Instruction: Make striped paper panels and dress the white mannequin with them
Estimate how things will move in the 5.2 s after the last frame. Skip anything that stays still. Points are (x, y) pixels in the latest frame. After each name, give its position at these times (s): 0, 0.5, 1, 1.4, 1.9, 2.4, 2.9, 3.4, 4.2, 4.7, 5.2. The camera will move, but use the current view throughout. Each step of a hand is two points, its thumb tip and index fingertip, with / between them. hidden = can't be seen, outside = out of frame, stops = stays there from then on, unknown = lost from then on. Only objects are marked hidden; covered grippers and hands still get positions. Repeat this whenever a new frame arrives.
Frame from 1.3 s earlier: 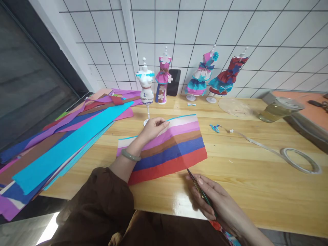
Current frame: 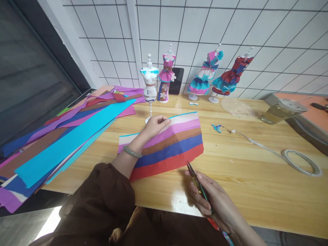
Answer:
black and yellow thread snips: (198, 184) (195, 178) (195, 177) (194, 175) (193, 173) (192, 169) (190, 166) (190, 166) (189, 163) (188, 160) (190, 164)
right hand: (197, 173)/(188, 174) (193, 167)/(186, 170) (193, 165)/(187, 170) (192, 164)/(187, 171) (191, 164)/(186, 169) (190, 157)/(189, 171) (189, 156)/(190, 173) (190, 155)/(189, 172) (189, 153)/(190, 170) (187, 149)/(187, 166) (192, 154)/(190, 170)

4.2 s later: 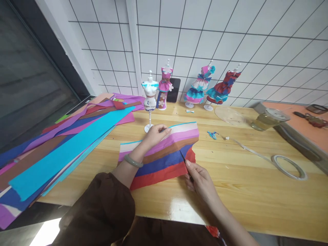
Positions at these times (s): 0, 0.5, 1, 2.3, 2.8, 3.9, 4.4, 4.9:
black and yellow thread snips: (188, 170) (187, 168) (189, 171) (189, 169) (187, 167) (186, 164) (185, 162) (185, 161)
right hand: (188, 161)/(189, 177) (186, 157)/(186, 173) (191, 161)/(189, 177) (187, 156)/(185, 172) (185, 155)/(184, 169) (184, 157)/(187, 170) (182, 152)/(181, 165) (182, 151)/(183, 164)

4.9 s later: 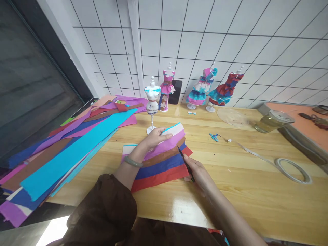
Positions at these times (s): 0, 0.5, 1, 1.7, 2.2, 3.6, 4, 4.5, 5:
black and yellow thread snips: (187, 165) (187, 165) (185, 160) (185, 160) (185, 160) (185, 158) (184, 156) (183, 155) (182, 152)
left hand: (174, 136)/(173, 134) (174, 136)/(172, 132) (173, 136)/(172, 135) (171, 131)/(168, 137) (169, 136)/(167, 138) (173, 139)/(169, 140) (173, 138)/(169, 139) (172, 138)/(170, 139) (173, 141)/(172, 138)
right hand: (184, 154)/(185, 167) (183, 153)/(182, 166) (182, 152)/(173, 156) (182, 152)/(180, 162) (182, 152)/(179, 161) (182, 149)/(180, 161) (181, 148)/(176, 157) (180, 148)/(176, 155) (179, 146)/(177, 154)

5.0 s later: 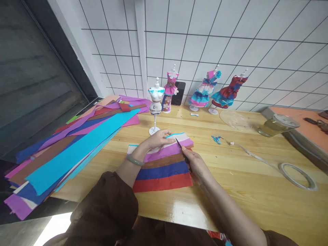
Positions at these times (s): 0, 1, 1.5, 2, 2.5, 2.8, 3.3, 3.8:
large striped paper sheet: (161, 163) (161, 163) (161, 163) (161, 163) (161, 163) (161, 163) (159, 163) (147, 162)
black and yellow thread snips: (184, 153) (183, 151) (183, 150) (182, 150) (182, 150) (182, 151) (193, 152) (223, 158)
left hand: (176, 141)/(174, 138) (177, 144)/(176, 138) (176, 143)/(177, 134) (176, 142)/(177, 132) (176, 143)/(177, 133) (176, 143)/(177, 134) (175, 141)/(175, 135) (158, 137)/(159, 130)
right hand: (181, 147)/(179, 155) (181, 146)/(174, 149) (181, 144)/(174, 147) (182, 143)/(174, 148) (182, 144)/(174, 148) (181, 144)/(175, 148) (195, 143)/(184, 148) (222, 160)/(224, 156)

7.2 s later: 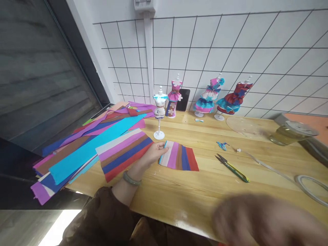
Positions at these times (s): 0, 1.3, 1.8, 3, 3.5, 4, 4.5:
small striped paper panel: (179, 157) (176, 146) (181, 150) (183, 158) (182, 157) (177, 147) (178, 145)
left hand: (172, 149)/(174, 148) (162, 138)/(161, 139) (166, 145)/(164, 146) (169, 154)/(166, 148) (169, 151)/(168, 145) (169, 146)/(168, 144) (173, 152)/(169, 154)
right hand: (230, 223)/(218, 215) (187, 141)/(185, 143) (189, 146)/(191, 149) (195, 156)/(194, 152) (178, 148)/(177, 142) (179, 136)/(180, 139) (181, 130)/(181, 133)

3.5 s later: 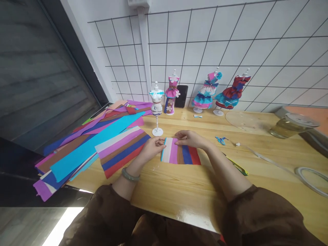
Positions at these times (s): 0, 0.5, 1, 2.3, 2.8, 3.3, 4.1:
large striped paper sheet: (122, 150) (122, 150) (122, 150) (131, 148) (128, 148) stops
small striped paper panel: (180, 153) (176, 143) (176, 141) (189, 153) stops
small red paper piece: (131, 110) (131, 110) (131, 110) (131, 110) (131, 110) (129, 109) (112, 109)
left hand: (167, 146)/(166, 141) (167, 141)/(167, 140) (171, 148)/(168, 150) (140, 129)/(140, 127) (119, 119)/(120, 118) (126, 109)/(126, 107) (107, 107)/(108, 103)
right hand: (177, 143)/(176, 138) (176, 131)/(178, 135) (179, 125)/(179, 129) (156, 155)/(155, 155) stops

